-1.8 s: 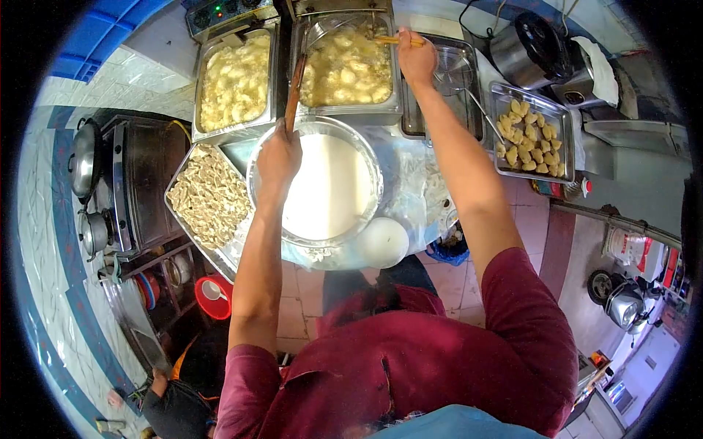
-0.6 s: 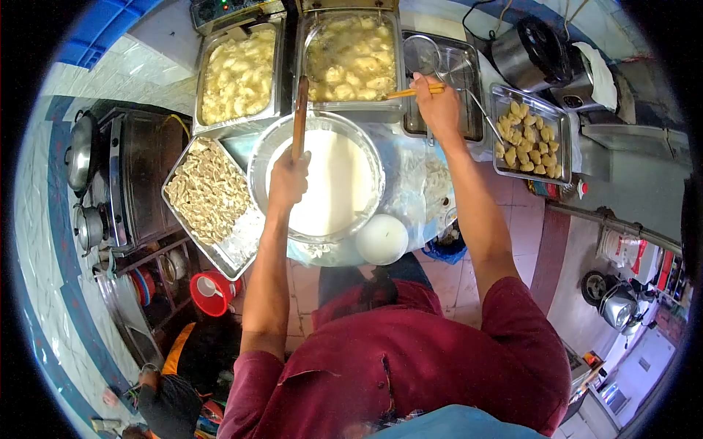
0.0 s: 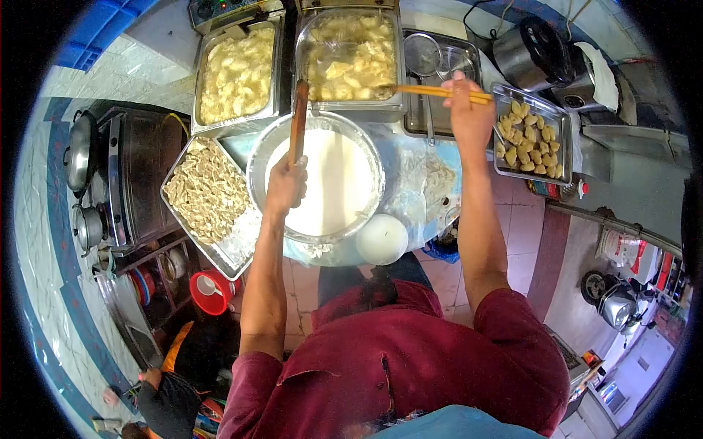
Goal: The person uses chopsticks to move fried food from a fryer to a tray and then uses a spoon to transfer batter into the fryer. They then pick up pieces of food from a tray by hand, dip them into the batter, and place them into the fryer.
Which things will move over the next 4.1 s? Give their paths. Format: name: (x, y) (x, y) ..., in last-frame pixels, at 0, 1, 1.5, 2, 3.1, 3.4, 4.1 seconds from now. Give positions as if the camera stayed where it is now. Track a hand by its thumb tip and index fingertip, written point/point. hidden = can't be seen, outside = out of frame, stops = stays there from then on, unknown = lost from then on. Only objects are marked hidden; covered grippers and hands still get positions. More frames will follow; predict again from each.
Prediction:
large wire skimmer with wooden handle: (303, 81) (293, 86) (304, 94) (294, 111) (292, 53) (303, 69) (294, 86)
pair of long wooden chopsticks: (437, 92) (409, 93) (404, 94) (368, 89) (419, 92) (408, 79) (398, 58)
single battered fried piece: hidden (363, 64) (362, 64) hidden hidden (240, 238) (240, 238)
left hand: (305, 160)/(307, 160) (302, 169)/(304, 178) (315, 179)/(317, 180) (322, 175)/(327, 177) (282, 123)/(272, 115) (298, 142)/(288, 130) (303, 187)/(290, 171)
right hand: (455, 74)/(443, 85) (438, 97)/(425, 97) (431, 103)/(423, 102) (401, 80)/(383, 81) (429, 71)/(427, 83) (412, 64)/(413, 73) (413, 48)/(404, 55)

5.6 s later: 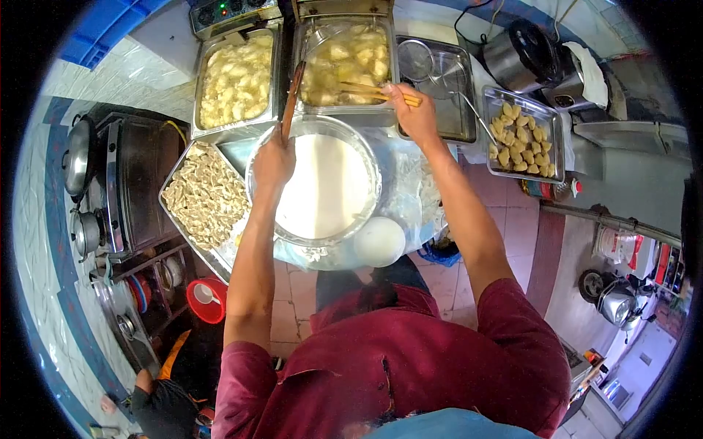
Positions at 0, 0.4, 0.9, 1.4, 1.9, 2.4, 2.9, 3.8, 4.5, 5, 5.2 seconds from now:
large wire skimmer with wooden handle: (302, 64) (289, 53) (293, 55) (288, 52) (304, 54) (284, 64) (290, 84) (284, 64) (301, 63) (313, 87) (320, 87)
pair of long wooden chopsticks: (380, 93) (398, 83) (362, 74) (405, 74) (419, 90) (406, 85) (408, 79) (407, 75) (413, 93) (406, 69) (407, 64)
left hand: (290, 140)/(280, 125) (280, 142)/(267, 125) (282, 140)/(268, 124) (278, 137)/(264, 119) (287, 122)/(278, 110) (282, 146)/(276, 140) (295, 173)/(282, 161) (295, 151)/(293, 160) (288, 124)/(283, 118) (294, 116)/(304, 127) (295, 120)/(307, 131)
right hand: (389, 88)/(386, 90) (415, 71)/(407, 79) (375, 61)/(370, 70) (446, 66)/(425, 73) (431, 66)/(426, 79) (415, 73)/(408, 82) (429, 70)/(419, 78) (435, 71)/(421, 77) (412, 74)/(415, 84) (405, 53)/(405, 63) (405, 50)/(409, 59)

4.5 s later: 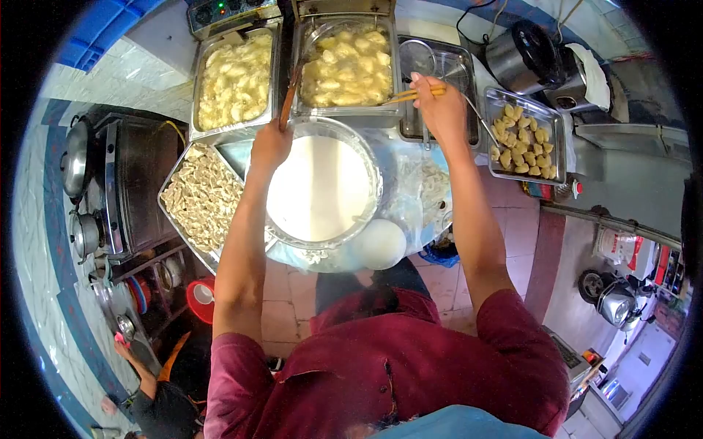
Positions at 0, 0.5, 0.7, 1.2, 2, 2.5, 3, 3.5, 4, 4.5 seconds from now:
large wire skimmer with wooden handle: (301, 64) (314, 88) (320, 88) (316, 87) (323, 92) (325, 90) (346, 94) (351, 94) (347, 96) (352, 92)
pair of long wooden chopsticks: (415, 95) (409, 70) (410, 65) (415, 89) (409, 82) (459, 107) (473, 132) (480, 130) stops
fine mesh strainer with flat metal handle: (417, 70) (417, 70) (417, 70) (417, 70) (417, 70) (417, 70) (417, 70) (417, 70) (415, 91) (476, 79)
heap of golden fried pieces: (347, 68) (344, 64) (344, 63) (338, 63) (333, 66) (336, 53) (385, 54) (386, 52) (368, 52) (376, 49)
left hand: (288, 126)/(282, 120) (294, 118)/(304, 129) (295, 123)/(307, 134) (283, 118)/(296, 130) (286, 122)/(293, 131) (295, 135)/(302, 141) (334, 148)/(345, 152) (346, 149)/(355, 152) (346, 151)/(354, 155) (353, 150)/(360, 152)
right hand: (415, 77)/(417, 87) (408, 54)/(407, 65) (408, 51)/(412, 60) (422, 67)/(420, 82) (422, 72)/(418, 78) (484, 108)/(468, 109) (473, 153)/(470, 142) (450, 137)/(453, 121) (424, 125)/(423, 119) (488, 122)/(494, 122)

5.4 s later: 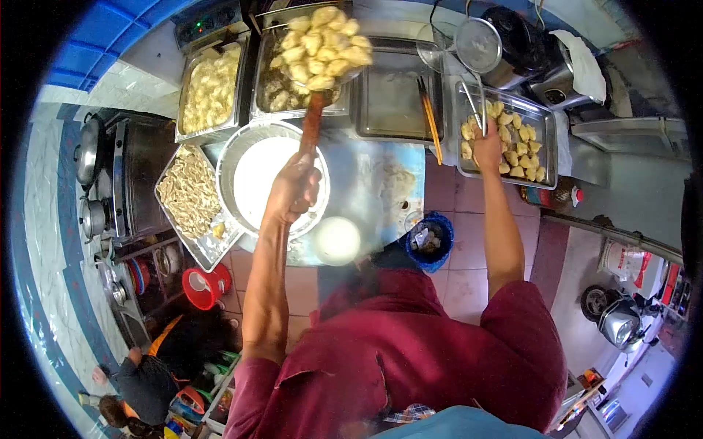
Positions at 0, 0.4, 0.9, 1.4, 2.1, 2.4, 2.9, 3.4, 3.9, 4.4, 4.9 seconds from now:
large wire skimmer with wooden handle: (317, 94) (383, 126) (376, 138) stops
fine mesh strainer with flat metal handle: (480, 76) (507, 97) (478, 96) (391, 64) (298, 81) (258, 87) (248, 103) (243, 90) (255, 79) (254, 75) (263, 101)
small wire spider ladle with thin steel handle: (460, 77) (490, 95) (459, 96) (377, 76) (312, 87) (342, 57) (324, 51) (332, 72) (325, 98) (322, 99) (333, 96)
heap of golden fried pieces: (321, 48) (396, 86) (390, 102) stops
left hand: (307, 155)/(318, 158) (366, 183)/(371, 184) (362, 188)/(366, 189) (357, 176)/(348, 173) (324, 116)/(333, 116) (278, 122)/(287, 116) (264, 141)/(273, 137) (253, 125)/(262, 125) (249, 120)/(249, 123) (250, 124)/(250, 127) (272, 132)/(277, 139)
right hand: (476, 125)/(482, 120) (496, 147)/(501, 141) (470, 151)/(475, 145) (401, 126)/(410, 108) (335, 128)/(338, 109) (370, 82)/(364, 68) (339, 57)/(336, 54) (365, 72)/(355, 64) (349, 109)/(348, 105) (354, 117)/(352, 111) (366, 122)/(362, 114)

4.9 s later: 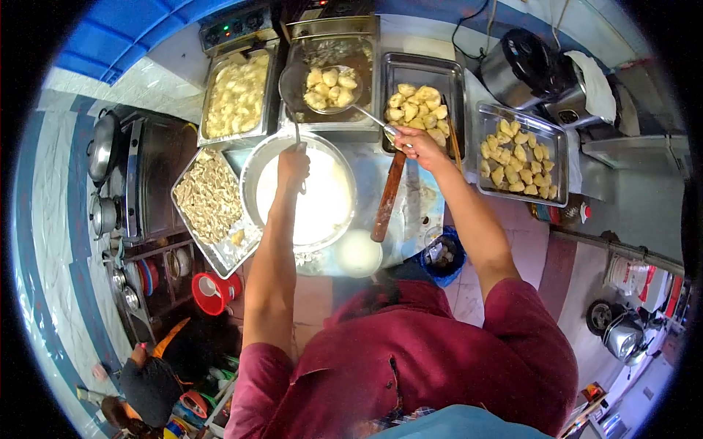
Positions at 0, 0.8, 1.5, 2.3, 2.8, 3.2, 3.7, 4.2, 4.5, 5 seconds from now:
fine mesh strainer with flat metal handle: (295, 112) (309, 122) (331, 118) (338, 105) (315, 91) (312, 129) (342, 113) (345, 121) (330, 122) (335, 111)
small wire spider ladle with thin steel handle: (362, 111) (438, 88) (460, 113) (454, 118) stops
left hand: (304, 144)/(309, 150) (319, 150)/(324, 149) (340, 151)/(343, 149) (312, 178)/(323, 173) (241, 298)/(242, 294) (253, 315)/(256, 313) (245, 294)/(249, 292) (245, 299)/(250, 297) (246, 297)/(250, 295) (251, 296)/(255, 298)
right hand: (397, 139)/(392, 131) (463, 126)/(455, 113) (467, 141)/(467, 136) (350, 156)/(357, 145) (338, 117)/(338, 103) (344, 157)/(341, 143) (383, 138)/(373, 118) (381, 151)/(382, 150) (361, 150)/(366, 141) (363, 131)/(365, 133)

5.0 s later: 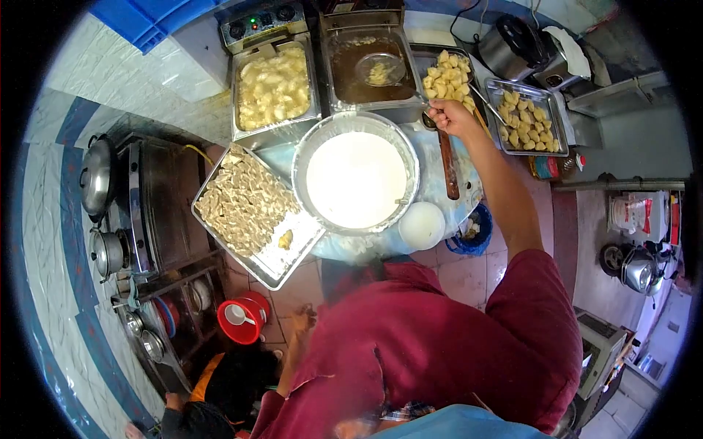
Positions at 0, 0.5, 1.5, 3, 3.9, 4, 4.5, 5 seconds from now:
fine mesh strainer with flat metal handle: (400, 86) (374, 67) (414, 79) (409, 59) (377, 75) (382, 68) (417, 64) (395, 99)
right hand: (429, 101)/(431, 103) (390, 88)/(387, 86) (454, 102)/(448, 94) (454, 81)/(445, 73) (396, 86)/(395, 89) (398, 82)/(397, 83) (452, 90)/(447, 83) (426, 119)/(423, 120)

